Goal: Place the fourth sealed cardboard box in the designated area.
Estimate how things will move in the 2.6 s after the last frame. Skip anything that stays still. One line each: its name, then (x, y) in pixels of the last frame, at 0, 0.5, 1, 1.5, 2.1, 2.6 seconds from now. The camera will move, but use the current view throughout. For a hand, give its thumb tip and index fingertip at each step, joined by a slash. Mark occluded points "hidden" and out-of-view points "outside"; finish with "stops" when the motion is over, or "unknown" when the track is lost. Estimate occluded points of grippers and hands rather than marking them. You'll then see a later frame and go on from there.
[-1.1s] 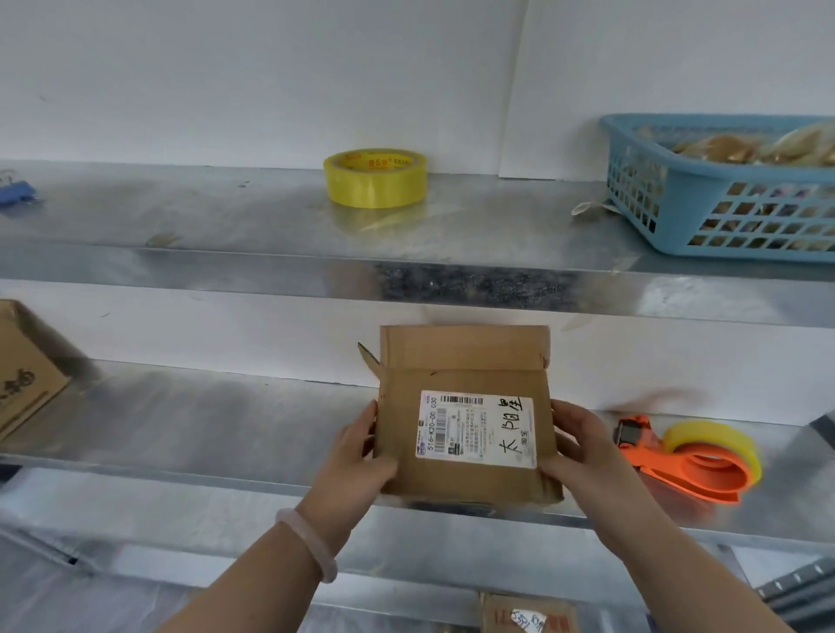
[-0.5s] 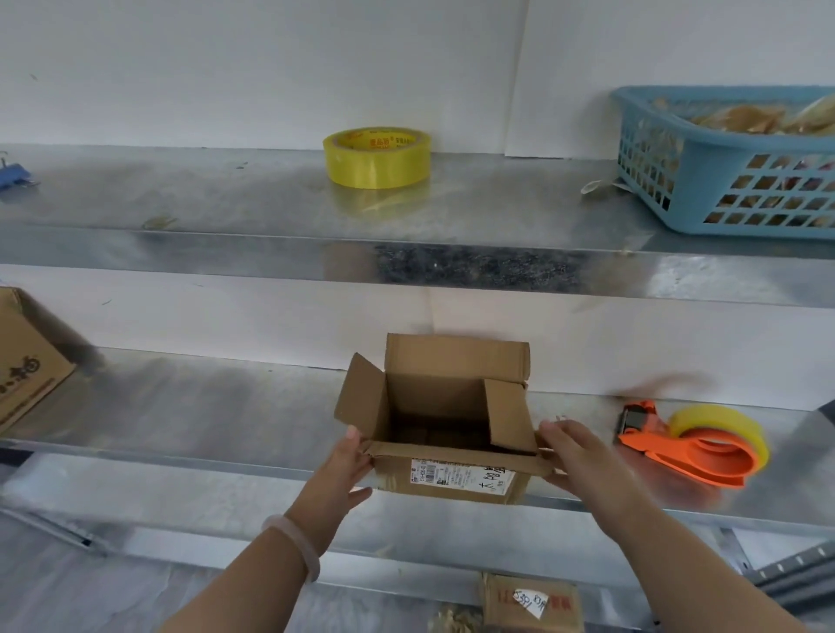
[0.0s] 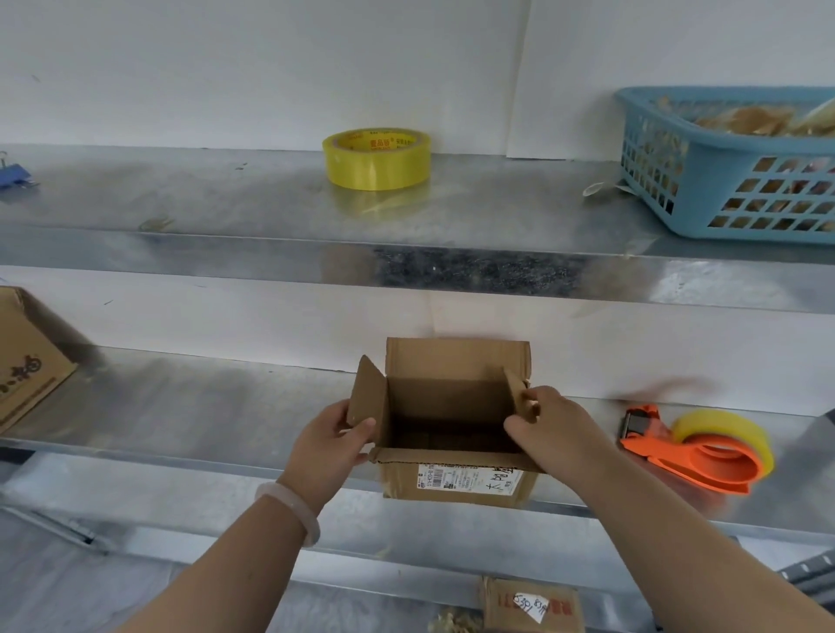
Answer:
small brown cardboard box with white shipping label: (453, 424) (461, 425) (348, 435) (44, 459) outside outside
left hand: (370, 411)/(367, 401) (368, 400)/(364, 373) (224, 455)/(220, 424) outside outside outside
right hand: (507, 419)/(519, 399) (556, 412)/(553, 382) (447, 405)/(438, 378) (165, 394)/(173, 368) (84, 327)/(94, 314) (53, 345)/(120, 320)

